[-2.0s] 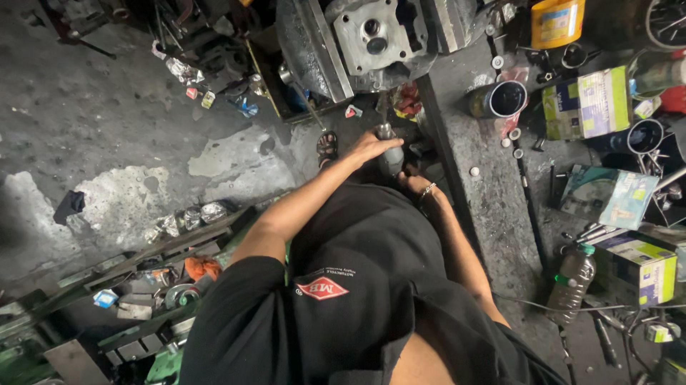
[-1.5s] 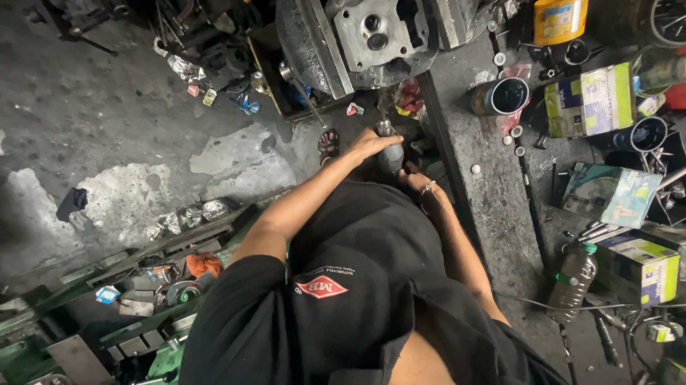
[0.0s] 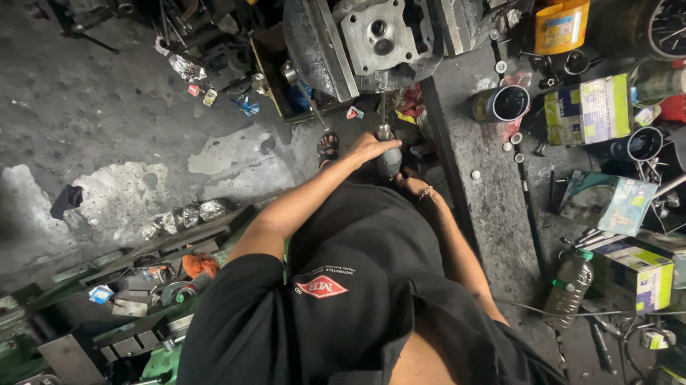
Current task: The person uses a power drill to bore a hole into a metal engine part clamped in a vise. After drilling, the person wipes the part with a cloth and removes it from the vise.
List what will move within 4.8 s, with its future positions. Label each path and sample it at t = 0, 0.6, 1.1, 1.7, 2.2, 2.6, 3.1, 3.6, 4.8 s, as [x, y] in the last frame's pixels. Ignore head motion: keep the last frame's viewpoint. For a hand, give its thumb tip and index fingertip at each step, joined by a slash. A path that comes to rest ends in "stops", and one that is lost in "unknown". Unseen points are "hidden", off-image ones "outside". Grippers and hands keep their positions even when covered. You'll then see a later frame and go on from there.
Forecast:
right hand: [386, 172]/[394, 163] [389, 171]/[399, 160] [389, 174]/[392, 163] [389, 172]/[394, 163] [389, 175]/[395, 164] [389, 173]/[402, 160] [391, 176]/[390, 175] stops

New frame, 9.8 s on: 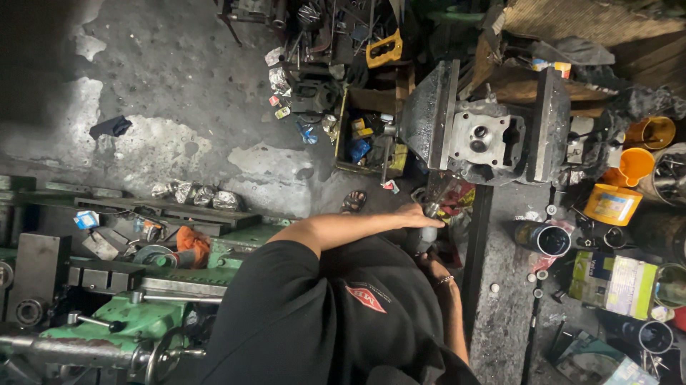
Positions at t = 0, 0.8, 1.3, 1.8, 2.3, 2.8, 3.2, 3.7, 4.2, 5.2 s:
grey electric power drill: [428, 232] [428, 232] [427, 232] [427, 233] [427, 233] [427, 235] [425, 235] [426, 235] [438, 249] [530, 331]
left hand: [445, 227]/[429, 217] [446, 227]/[437, 214] [446, 226]/[437, 211] [444, 227]/[435, 208] [446, 224]/[429, 221] [447, 226]/[429, 221] [445, 226]/[428, 224] [446, 231]/[447, 218] [451, 255]/[466, 221] [429, 237]/[433, 237]
right hand: [417, 249]/[414, 248] [417, 248]/[413, 243] [417, 247]/[419, 235] [418, 247]/[415, 243] [418, 247]/[419, 249] [421, 250]/[417, 255] [418, 249]/[418, 250] [418, 247]/[420, 245] [420, 258]/[423, 247] [531, 348]/[522, 349]

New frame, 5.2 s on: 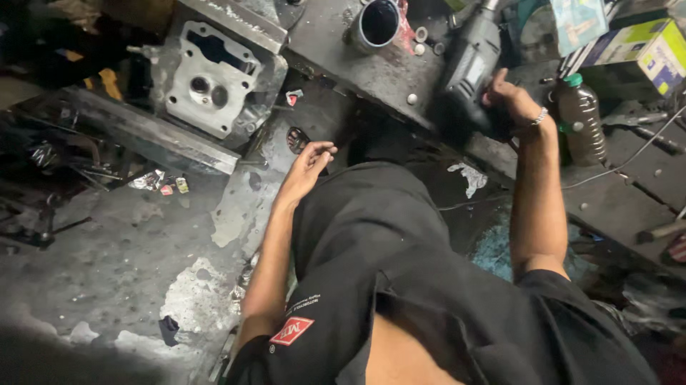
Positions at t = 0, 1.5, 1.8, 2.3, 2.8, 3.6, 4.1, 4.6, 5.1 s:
left hand: [327, 156]/[331, 146] [285, 108]/[273, 96] [286, 122]/[279, 109] [291, 127]/[281, 114] [290, 119]/[276, 109] [275, 108]/[268, 96] [285, 112]/[275, 100] [289, 120]/[277, 106] [290, 120]/[278, 108]
right hand: [487, 85]/[484, 95] [276, 97]/[271, 84] [268, 100]/[262, 89] [266, 98]/[259, 85] [263, 98]/[258, 85] [259, 104]/[263, 77] [252, 106]/[255, 84] [257, 93]/[252, 77] [269, 108]/[265, 91]

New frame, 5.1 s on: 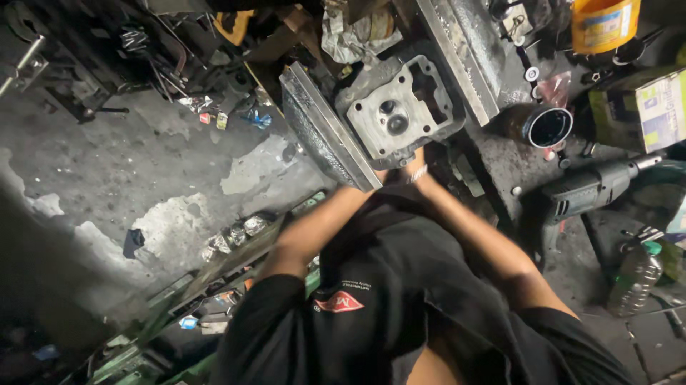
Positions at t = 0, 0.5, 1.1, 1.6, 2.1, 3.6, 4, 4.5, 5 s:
left hand: [399, 143]/[391, 126] [398, 142]/[392, 124] [401, 143]/[396, 124] [404, 140]/[400, 121] [401, 137]/[396, 117] [370, 182]/[372, 174] [413, 243]/[432, 229] [402, 143]/[412, 128] [391, 137]/[408, 112]
right hand: [390, 126]/[394, 108] [389, 122]/[394, 106] [390, 124]/[393, 107] [393, 125]/[392, 111] [391, 125]/[390, 110] [465, 182]/[470, 161] [650, 194]/outside [435, 138]/[417, 126] [429, 127]/[413, 117]

